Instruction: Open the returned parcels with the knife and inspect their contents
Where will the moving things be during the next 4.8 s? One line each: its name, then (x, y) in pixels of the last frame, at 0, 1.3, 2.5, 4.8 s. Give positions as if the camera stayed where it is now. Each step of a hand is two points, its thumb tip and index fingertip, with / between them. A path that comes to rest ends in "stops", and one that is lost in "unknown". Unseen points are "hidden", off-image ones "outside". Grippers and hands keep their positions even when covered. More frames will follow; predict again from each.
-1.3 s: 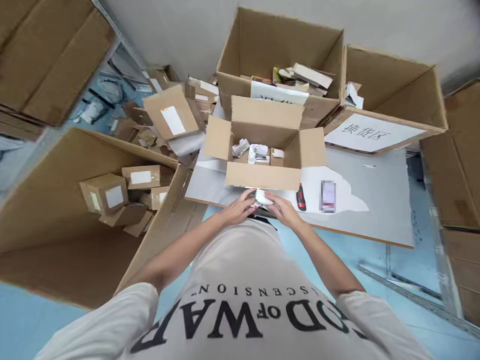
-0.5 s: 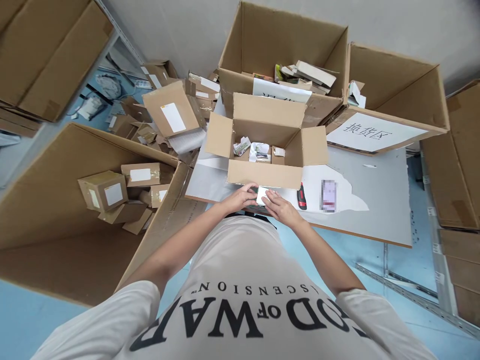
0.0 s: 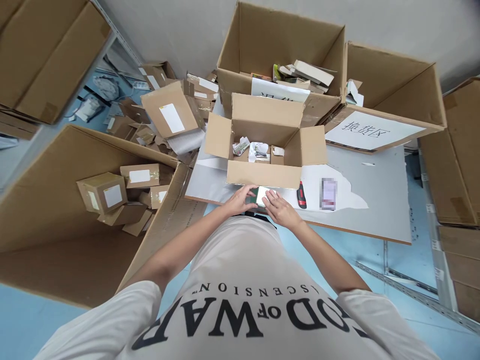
small green and white product box: (259, 197) (261, 200) (467, 53) (363, 104)
open cardboard box with packing paper: (265, 144) (265, 144) (262, 149) (230, 163)
left hand: (258, 208)/(258, 188) (254, 209)/(260, 202) (249, 184)/(248, 175) unknown
right hand: (267, 209)/(262, 200) (260, 213)/(260, 202) (478, 49)/outside (251, 183)/(246, 185)

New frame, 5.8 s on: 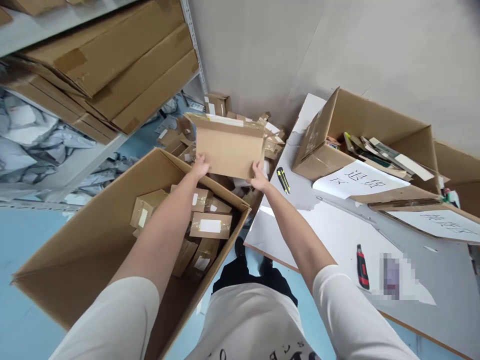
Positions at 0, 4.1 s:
taped cardboard parcel with white label: (210, 226) (101, 314)
right hand: (245, 183)/(253, 162) (194, 241)/(184, 225)

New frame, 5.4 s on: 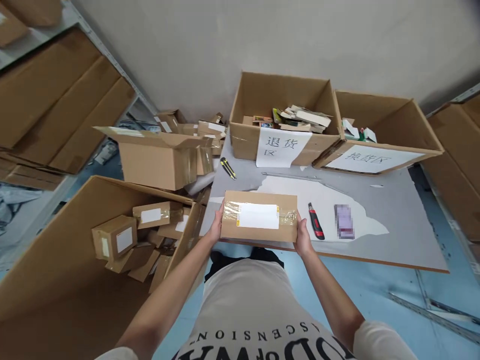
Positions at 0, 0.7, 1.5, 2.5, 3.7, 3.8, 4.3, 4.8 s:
taped cardboard parcel with white label: (259, 216) (279, 207) (278, 204) (275, 206) (275, 207) (277, 211) (275, 206) (275, 206)
left hand: (216, 209)/(227, 198) (251, 196)/(254, 193) (252, 219)/(252, 213) (254, 205)/(250, 198) (245, 216)/(245, 215) (246, 210)/(244, 212) (251, 204)/(248, 199) (250, 201)/(248, 197)
right hand: (306, 217)/(291, 204) (316, 211)/(307, 202) (301, 226)/(298, 223) (301, 209)/(301, 214) (307, 222)/(303, 220) (309, 216)/(306, 217) (305, 206)/(303, 211) (306, 205)/(302, 210)

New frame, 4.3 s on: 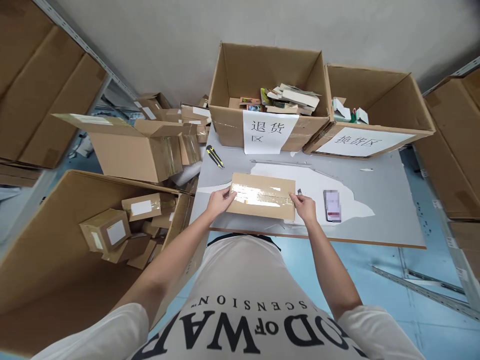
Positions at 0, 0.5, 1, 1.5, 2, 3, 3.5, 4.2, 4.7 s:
left hand: (236, 194)/(235, 189) (234, 192)/(234, 187) (233, 214)/(234, 209) (231, 196)/(233, 195) (234, 190)/(234, 193) (233, 215)/(234, 210) (230, 207)/(230, 202) (234, 193)/(234, 193) (236, 199)/(233, 194)
right hand: (291, 194)/(290, 199) (292, 194)/(290, 198) (283, 220)/(284, 213) (292, 202)/(289, 204) (289, 197)/(288, 205) (282, 223)/(284, 215) (288, 214)/(287, 211) (295, 201)/(294, 205) (296, 201)/(294, 204)

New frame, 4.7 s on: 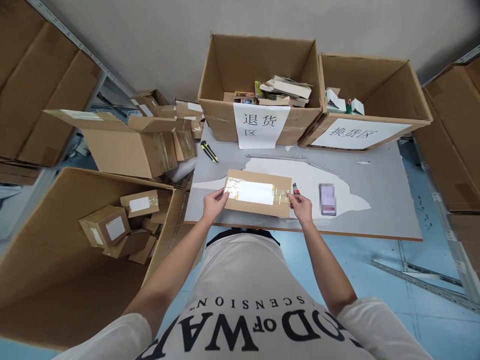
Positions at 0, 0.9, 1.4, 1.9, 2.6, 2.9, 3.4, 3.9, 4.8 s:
red and black utility knife: (295, 191) (295, 191) (300, 191) (266, 168) (198, 196) (194, 193) (199, 185) (209, 181) (315, 193)
left hand: (228, 193)/(226, 188) (228, 194)/(224, 190) (227, 196)/(224, 189) (238, 212)/(241, 201) stops
right hand: (288, 194)/(288, 198) (310, 203)/(316, 200) (296, 205)/(301, 198) (290, 180)/(285, 164) (255, 192)/(236, 188) (258, 192)/(236, 188) (265, 192)/(243, 188) (280, 192)/(258, 191) (334, 218)/(326, 202)

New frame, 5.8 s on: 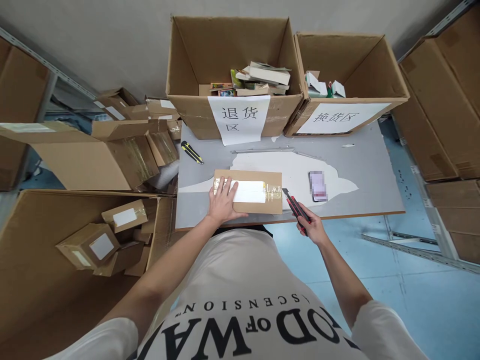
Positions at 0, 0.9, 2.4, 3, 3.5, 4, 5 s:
taped cardboard parcel with white label: (247, 192) (248, 193) (246, 179) (247, 180) (245, 181) (248, 180) (243, 183)
red and black utility knife: (296, 207) (305, 229) (272, 150) (273, 151) (275, 217) (279, 208) (286, 166)
left hand: (246, 213)/(238, 184) (245, 217)/(238, 184) (220, 206)/(217, 205) (227, 214)/(223, 211) (229, 148)/(229, 142) (229, 148)/(229, 147) (210, 199)/(204, 188)
right hand: (298, 217)/(298, 202) (308, 236)/(307, 220) (266, 149)/(270, 149) (268, 154)/(272, 152) (277, 219)/(276, 213) (280, 209)/(279, 208) (284, 170)/(284, 167)

